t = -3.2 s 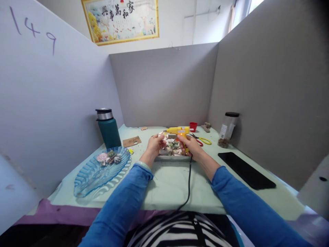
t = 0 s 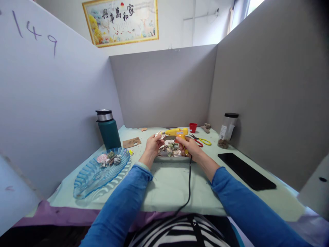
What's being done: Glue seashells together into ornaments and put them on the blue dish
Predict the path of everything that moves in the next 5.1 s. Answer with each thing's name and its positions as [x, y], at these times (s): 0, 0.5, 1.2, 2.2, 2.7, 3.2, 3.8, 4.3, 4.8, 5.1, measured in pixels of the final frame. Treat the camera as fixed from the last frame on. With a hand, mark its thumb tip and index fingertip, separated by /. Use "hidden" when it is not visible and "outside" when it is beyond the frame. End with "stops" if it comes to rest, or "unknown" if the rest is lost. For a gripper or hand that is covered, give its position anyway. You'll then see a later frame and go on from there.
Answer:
yellow hot glue gun: [180, 134] [181, 133] [181, 133] [186, 130] [187, 130] [187, 130] [186, 131] [187, 131] [187, 131] [182, 132]
white seashell ornament: [160, 137] [161, 136] [161, 137] [172, 139] [173, 140] [172, 141] [172, 141] [173, 141] [169, 139] [162, 137]
left hand: [163, 135]/[160, 135] [166, 137]/[163, 136] [166, 136]/[162, 137] [177, 139]/[175, 139] [178, 139]/[175, 140] [177, 137]/[174, 139] [177, 138]/[175, 140] [177, 137]/[176, 140] [174, 135]/[172, 138] [165, 134]/[164, 136]
right hand: [176, 137]/[179, 142] [177, 136]/[179, 143] [177, 136]/[180, 143] [179, 137]/[181, 136] [180, 137]/[182, 135] [179, 137]/[181, 136] [178, 138]/[181, 137] [179, 137]/[181, 137] [180, 135]/[181, 135] [176, 137]/[177, 139]

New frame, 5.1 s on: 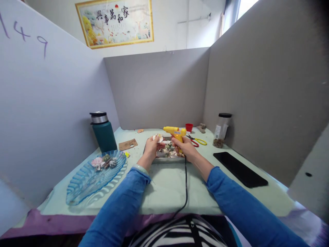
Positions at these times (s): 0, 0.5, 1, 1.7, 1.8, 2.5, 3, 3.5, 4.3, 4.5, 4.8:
white seashell ornament: [158, 139] [162, 139] [167, 141] [168, 141] [168, 141] [167, 142] [161, 140] [159, 140] stops
left hand: [161, 135]/[160, 137] [167, 137]/[165, 139] [172, 139]/[170, 141] [173, 140]/[171, 141] [173, 140]/[171, 141] [172, 139]/[171, 141] [165, 136]/[164, 139] stops
right hand: [172, 138]/[173, 140] [173, 138]/[175, 138] [173, 139]/[175, 141] [173, 138]/[177, 139] [173, 138]/[177, 139] [173, 139]/[176, 138] [173, 137]/[176, 144] [171, 140]/[176, 146] stops

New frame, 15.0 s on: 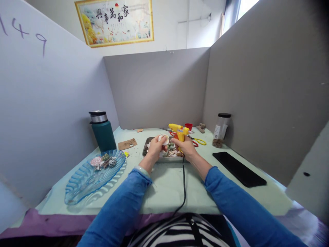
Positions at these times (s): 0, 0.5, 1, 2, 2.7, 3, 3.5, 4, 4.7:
white seashell ornament: [163, 139] [165, 140] [167, 141] [164, 139] [167, 141] [166, 142] stops

